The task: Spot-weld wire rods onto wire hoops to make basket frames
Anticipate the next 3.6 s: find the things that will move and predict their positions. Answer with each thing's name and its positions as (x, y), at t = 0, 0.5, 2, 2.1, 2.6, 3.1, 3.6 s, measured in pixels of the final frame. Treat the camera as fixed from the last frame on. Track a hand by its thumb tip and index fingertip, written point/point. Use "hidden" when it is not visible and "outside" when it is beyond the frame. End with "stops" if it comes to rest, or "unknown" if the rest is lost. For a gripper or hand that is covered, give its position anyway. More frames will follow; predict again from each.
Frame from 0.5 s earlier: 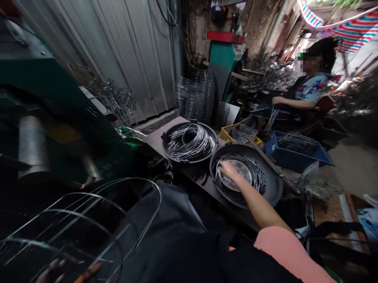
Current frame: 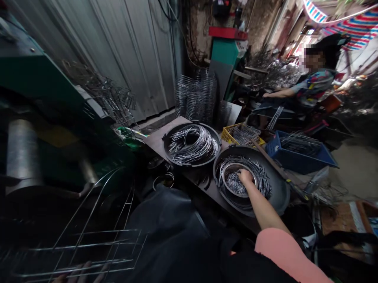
wire basket frame with hoop: hidden hidden (80, 272) (82, 270) (87, 258) (81, 246) (86, 243)
short metal rod piece: (239, 172) (227, 169) (97, 208) (99, 208) (92, 199) (88, 190) hidden
right hand: (238, 174)/(238, 172) (223, 168)/(223, 169) (93, 209)/(106, 211) (93, 209)/(105, 211) (87, 200)/(99, 202) (83, 190)/(95, 193) (102, 209)/(104, 209)

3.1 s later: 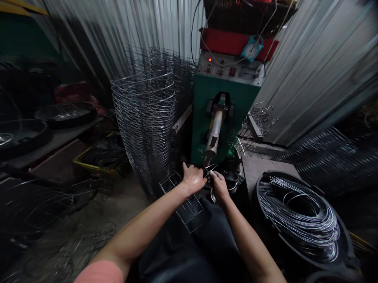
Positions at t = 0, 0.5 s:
right hand: (210, 171)/(210, 176) (209, 194)/(206, 191)

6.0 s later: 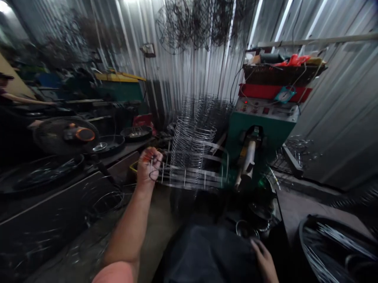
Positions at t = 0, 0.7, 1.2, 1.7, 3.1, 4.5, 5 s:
curved wire grid: (192, 167) (231, 223) (232, 240) (235, 238) (231, 247) (222, 211) (226, 209)
wire hoop: hidden hidden hidden (361, 273) hidden (253, 219) (251, 212)
left hand: (157, 152)/(156, 156) (217, 213)/(214, 208) (237, 231)/(228, 221) (233, 239)/(230, 224) (232, 244)/(228, 226) (226, 202)/(222, 201) (229, 198)/(226, 197)
right hand: (254, 237)/(250, 233) (246, 236)/(237, 232) (355, 261)/(365, 264) (336, 253)/(345, 260) unknown

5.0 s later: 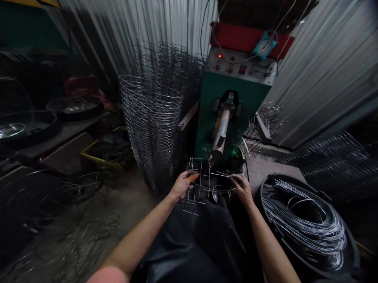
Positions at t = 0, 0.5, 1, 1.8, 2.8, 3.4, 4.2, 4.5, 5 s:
curved wire grid: (197, 186) (197, 182) (198, 183) (198, 178) (198, 175) (183, 194) (190, 218) (189, 218) (191, 210)
wire hoop: (222, 182) (223, 178) (222, 177) (220, 174) (217, 170) (217, 196) (221, 194) (212, 200) (215, 195)
left hand: (200, 174)/(197, 174) (202, 170)/(198, 170) (202, 168)/(199, 168) (202, 167)/(200, 167) (203, 161)/(198, 162) (182, 184)/(182, 182) (174, 195)/(188, 201) (167, 205)/(174, 204) (192, 209)/(186, 198)
right hand: (231, 178)/(230, 178) (232, 173)/(230, 173) (231, 172)/(229, 172) (224, 175)/(223, 175) (222, 168)/(221, 169) (245, 196)/(246, 183) unknown

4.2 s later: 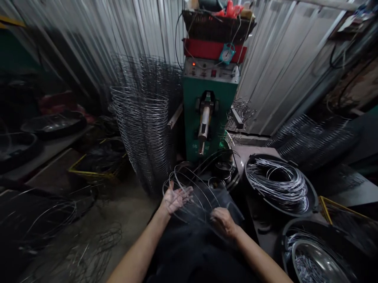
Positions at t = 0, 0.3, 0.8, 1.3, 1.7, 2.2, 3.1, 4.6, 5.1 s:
curved wire grid: (190, 197) (189, 195) (189, 185) (192, 178) (193, 171) (194, 167) (195, 166) (194, 162) (193, 160)
wire hoop: (213, 173) (205, 177) (207, 171) (211, 168) (208, 163) (207, 158) (209, 158) (207, 156) (206, 156)
left hand: (173, 181)/(187, 184) (169, 189)/(174, 190) (190, 183)/(184, 179) (193, 171)/(186, 167) (193, 162)/(183, 158) (194, 157)/(185, 155) (194, 154)/(190, 155) (193, 151)/(187, 151) (193, 149)/(188, 150)

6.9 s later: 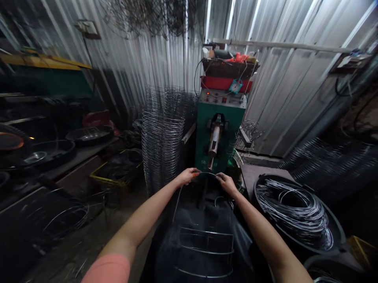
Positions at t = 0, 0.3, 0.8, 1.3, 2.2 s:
curved wire grid: (205, 252) (205, 252) (205, 249) (208, 228) (205, 228)
wire hoop: (205, 211) (205, 212) (205, 210) (207, 199) (205, 198)

